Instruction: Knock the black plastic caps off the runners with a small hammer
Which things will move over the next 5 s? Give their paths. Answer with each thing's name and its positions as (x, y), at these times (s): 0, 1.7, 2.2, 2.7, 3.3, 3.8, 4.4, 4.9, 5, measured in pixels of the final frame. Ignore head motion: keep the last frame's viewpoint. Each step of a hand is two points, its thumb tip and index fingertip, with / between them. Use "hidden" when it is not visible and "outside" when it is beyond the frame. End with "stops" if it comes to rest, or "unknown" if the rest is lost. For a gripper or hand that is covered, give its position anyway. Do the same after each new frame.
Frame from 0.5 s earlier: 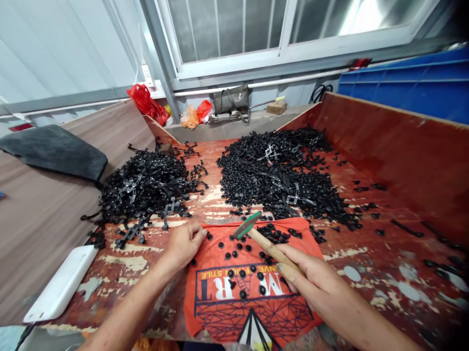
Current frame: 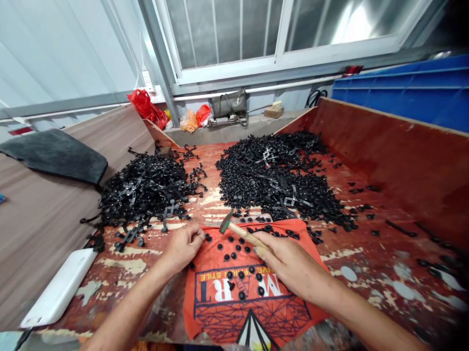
small hammer with green head and wooden handle: (251, 240) (247, 220) (258, 251) (260, 253) (263, 255) (245, 255) (243, 253) (254, 237) (256, 239)
black plastic runner with caps: (198, 244) (196, 249) (212, 242) (212, 253) (213, 250) stops
left hand: (202, 239)/(200, 243) (201, 236)/(204, 226) (216, 241)/(215, 228) (220, 245)/(211, 247) (221, 242)/(214, 246) (218, 239)/(212, 245) (219, 238)/(211, 245) (218, 237)/(209, 244) (218, 236)/(208, 243)
right hand: (256, 245)/(252, 252) (251, 233)/(238, 212) (268, 258)/(250, 234) unknown

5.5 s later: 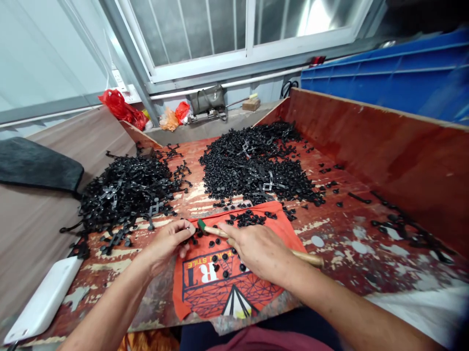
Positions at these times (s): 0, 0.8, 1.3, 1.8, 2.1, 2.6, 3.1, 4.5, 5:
small hammer with green head and wooden handle: (224, 235) (234, 232) (232, 232) (220, 232) (218, 226) (215, 227) (217, 225) (192, 233) (200, 245)
black plastic runner with caps: (194, 237) (194, 239) (193, 239) (194, 239) (193, 239) (193, 238) (191, 241) (163, 270) (200, 282)
left hand: (200, 227)/(192, 234) (199, 233)/(193, 234) (200, 231)/(194, 233) (198, 232)/(192, 234) (198, 230)/(192, 232) (198, 230)/(191, 229) (199, 229)/(190, 231) (166, 260)/(159, 257) (176, 281)/(171, 258)
right hand: (231, 238)/(221, 229) (240, 237)/(226, 225) (238, 238)/(225, 223) (227, 238)/(213, 224) (229, 234)/(213, 217) (227, 235)/(215, 222) (228, 232)/(215, 221) (199, 241)/(194, 242) (205, 260)/(206, 269)

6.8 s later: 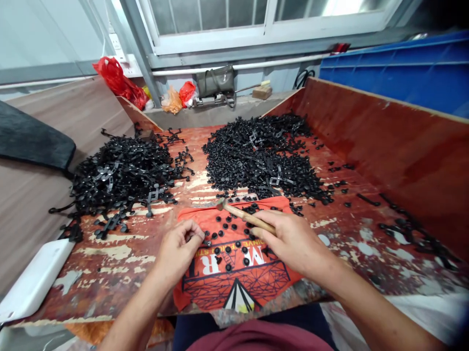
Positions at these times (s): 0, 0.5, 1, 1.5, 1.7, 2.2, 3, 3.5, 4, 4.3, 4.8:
small hammer with green head and wooden handle: (249, 218) (263, 238) (261, 240) (244, 228) (239, 237) (247, 219) (248, 222) (233, 231) (235, 232) (235, 232) (227, 235)
black plastic runner with caps: (205, 242) (213, 238) (213, 239) (212, 240) (209, 241) (211, 238) (171, 237) (182, 240) (189, 238) stops
left hand: (204, 232)/(200, 241) (208, 232)/(205, 240) (209, 232)/(205, 240) (210, 232)/(204, 241) (208, 232)/(203, 242) (207, 233)/(202, 234) (187, 226)/(184, 215) (198, 226)/(190, 224) (201, 225)/(196, 224) (200, 227)/(195, 222) (198, 225)/(197, 230)
right hand: (255, 228)/(250, 229) (271, 247)/(254, 234) (272, 249)/(255, 241) (259, 241)/(241, 218) (255, 246)/(236, 226) (261, 236)/(246, 210) (261, 232)/(241, 209) (245, 238)/(230, 221) (248, 241)/(230, 226) (246, 241)/(232, 224) (237, 245)/(225, 226)

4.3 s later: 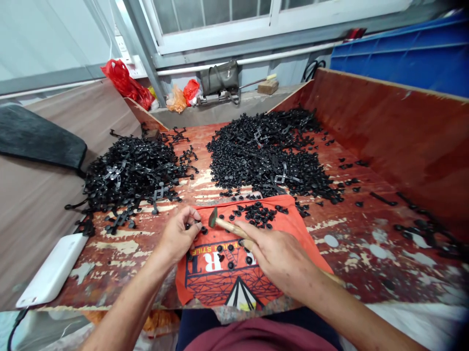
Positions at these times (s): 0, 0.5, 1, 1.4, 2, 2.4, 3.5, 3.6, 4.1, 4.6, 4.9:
small hammer with green head and wooden handle: (237, 230) (229, 234) (227, 222) (231, 218) (207, 219) (196, 228) (244, 216) (256, 226) (253, 237) (244, 234) (234, 231)
black plastic runner with caps: (194, 235) (194, 235) (193, 236) (191, 236) (183, 251) (166, 253) (188, 239) (193, 240) stops
left hand: (202, 224)/(197, 220) (201, 222)/(199, 227) (201, 224)/(197, 225) (200, 221)/(193, 225) (192, 234)/(185, 231) (180, 235)/(174, 228) (199, 225)/(194, 218) (204, 224)/(199, 217) (206, 225)/(200, 220) (207, 225)/(201, 223) (205, 226)/(203, 228)
right hand: (248, 240)/(234, 222) (238, 244)/(227, 224) (244, 236)/(227, 209) (245, 231)/(224, 205) (213, 240)/(213, 241) (206, 240)/(206, 244) (254, 226)/(238, 211) (265, 236)/(250, 220) (260, 243)/(244, 227) (253, 241)/(235, 222) (245, 241)/(228, 222)

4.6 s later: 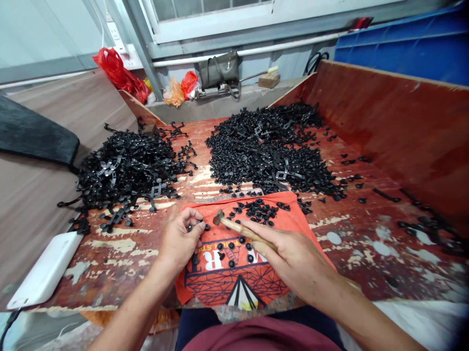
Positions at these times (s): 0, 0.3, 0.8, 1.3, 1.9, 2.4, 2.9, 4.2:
small hammer with green head and wooden handle: (245, 232) (234, 229) (235, 223) (230, 233) (235, 226) (239, 221) (242, 225) (235, 227)
left hand: (207, 223)/(201, 221) (204, 224)/(202, 226) (203, 228)/(201, 223) (199, 228)/(202, 227) (198, 226)/(198, 227) (201, 223)/(195, 221) (199, 225)/(197, 223) (202, 226)/(197, 226)
right hand: (255, 240)/(236, 220) (246, 239)/(229, 220) (250, 234)/(230, 213) (246, 242)/(227, 222) (251, 235)/(230, 215) (252, 231)/(236, 213) (253, 234)/(237, 216) (248, 237)/(229, 220)

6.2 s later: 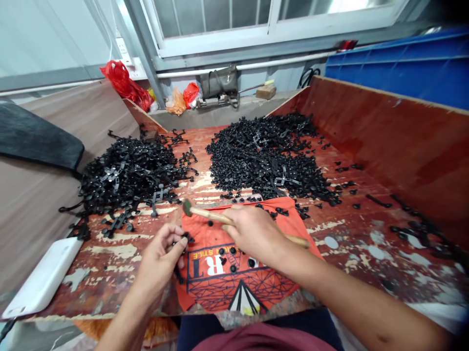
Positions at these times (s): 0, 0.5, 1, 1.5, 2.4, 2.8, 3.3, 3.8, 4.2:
small hammer with green head and wooden handle: (218, 218) (198, 241) (213, 303) (228, 301) (219, 292) (215, 291) (258, 299) (256, 296) (213, 299)
black plastic runner with caps: (180, 254) (170, 294) (201, 336) outside outside (171, 343) (202, 321) (201, 319) outside
left hand: (191, 238)/(183, 237) (184, 276)/(183, 271) (224, 322)/(229, 303) (225, 346)/outside (174, 324)/(168, 311) (179, 313)/(169, 308) (211, 295)/(202, 294) (211, 296)/(200, 299) (203, 333)/(194, 314)
right hand: (227, 225)/(226, 225) (209, 249)/(217, 255) (226, 308)/(238, 328) (235, 344)/outside (236, 298)/(237, 309) (228, 300)/(217, 295) (275, 315)/(250, 299) (273, 312)/(263, 316) (222, 340)/(215, 339)

